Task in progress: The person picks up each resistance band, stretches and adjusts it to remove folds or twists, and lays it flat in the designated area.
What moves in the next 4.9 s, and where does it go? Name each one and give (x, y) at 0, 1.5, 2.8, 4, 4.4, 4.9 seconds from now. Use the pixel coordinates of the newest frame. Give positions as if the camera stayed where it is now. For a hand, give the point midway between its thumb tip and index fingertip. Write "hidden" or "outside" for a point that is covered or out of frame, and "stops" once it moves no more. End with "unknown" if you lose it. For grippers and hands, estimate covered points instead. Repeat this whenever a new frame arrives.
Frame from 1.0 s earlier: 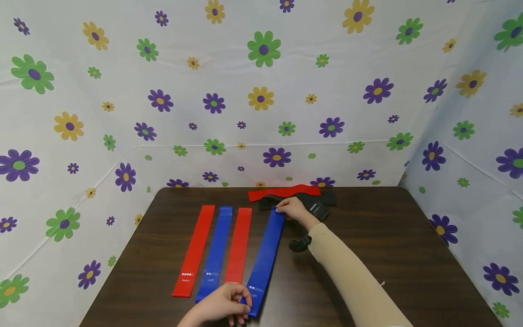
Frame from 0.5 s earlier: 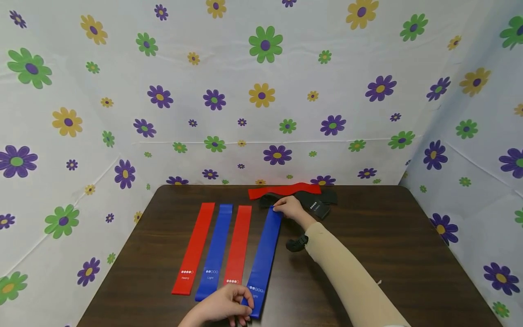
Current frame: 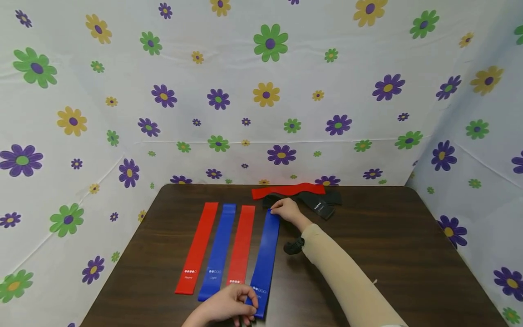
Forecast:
left hand: (256, 316) (260, 306) (261, 306) (263, 304) (262, 297) (254, 246)
right hand: (270, 212) (265, 207) (268, 208) (280, 211) (301, 207) (322, 204)

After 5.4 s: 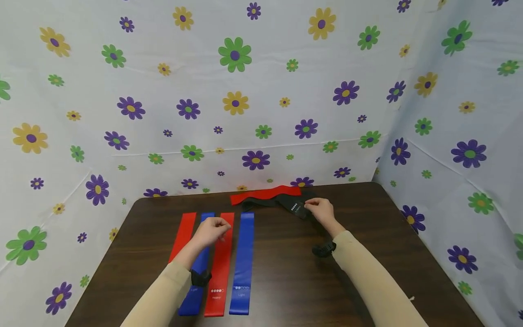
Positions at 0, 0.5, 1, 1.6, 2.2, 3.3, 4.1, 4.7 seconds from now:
red resistance band: (266, 193) (266, 193) (266, 193) (266, 193) (264, 192) (264, 190) (262, 186) (263, 206)
left hand: (228, 230) (226, 222) (223, 214) (225, 207) (229, 201) (237, 198) (230, 180) (220, 200)
right hand: (306, 205) (310, 204) (306, 201) (299, 197) (295, 196) (291, 192) (295, 179) (306, 200)

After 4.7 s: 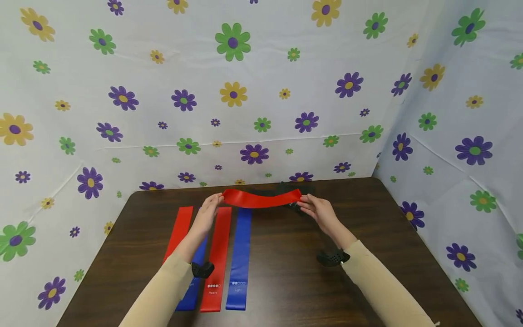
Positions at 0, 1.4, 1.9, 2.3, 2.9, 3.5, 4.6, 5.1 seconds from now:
red resistance band: (261, 202) (264, 239) (265, 238) (264, 239) (266, 242) (269, 239) (262, 239) (261, 239)
left hand: (218, 196) (219, 237) (214, 245) (213, 247) (221, 234) (226, 240) (229, 270) (232, 277)
right hand: (305, 196) (303, 231) (303, 226) (302, 227) (306, 238) (311, 229) (295, 209) (288, 202)

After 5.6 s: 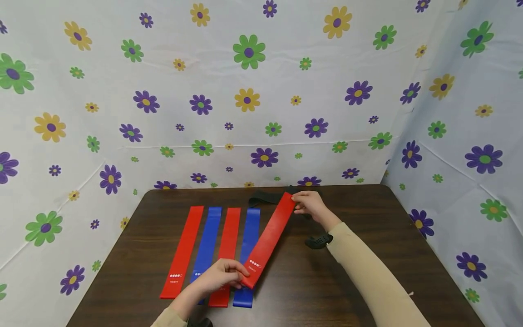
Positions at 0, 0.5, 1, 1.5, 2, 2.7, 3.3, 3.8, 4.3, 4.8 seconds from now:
left hand: (245, 280) (250, 286) (256, 292) (262, 296) (264, 300) (265, 297) (265, 298) (265, 299) (265, 300) (268, 294)
right hand: (292, 199) (288, 196) (285, 198) (282, 200) (278, 203) (275, 204) (274, 208) (272, 211) (272, 210) (300, 201)

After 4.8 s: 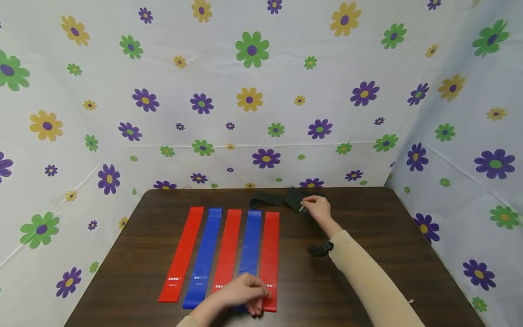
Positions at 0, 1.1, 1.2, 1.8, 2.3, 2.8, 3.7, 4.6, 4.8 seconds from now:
black resistance band: (296, 197) (300, 203) (299, 204) (304, 211) (305, 213) (311, 220) (314, 227) (308, 241) (307, 243)
left hand: (269, 300) (296, 254) (296, 252) (296, 243) (292, 243) (297, 245) (289, 261) (279, 278) (277, 281)
right hand: (303, 203) (315, 220) (313, 223) (300, 243) (298, 239) (303, 221) (313, 204) (323, 202) (323, 204)

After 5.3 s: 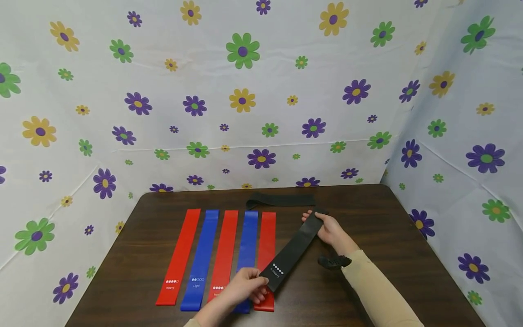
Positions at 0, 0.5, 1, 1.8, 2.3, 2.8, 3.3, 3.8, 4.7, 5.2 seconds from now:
left hand: (268, 287) (262, 290) (263, 291) (262, 288) (259, 279) (261, 288) (267, 293) (274, 299) (279, 306) (282, 307)
right hand: (314, 212) (314, 219) (316, 220) (326, 223) (321, 218) (318, 212) (313, 205) (309, 206) (301, 203) (299, 203)

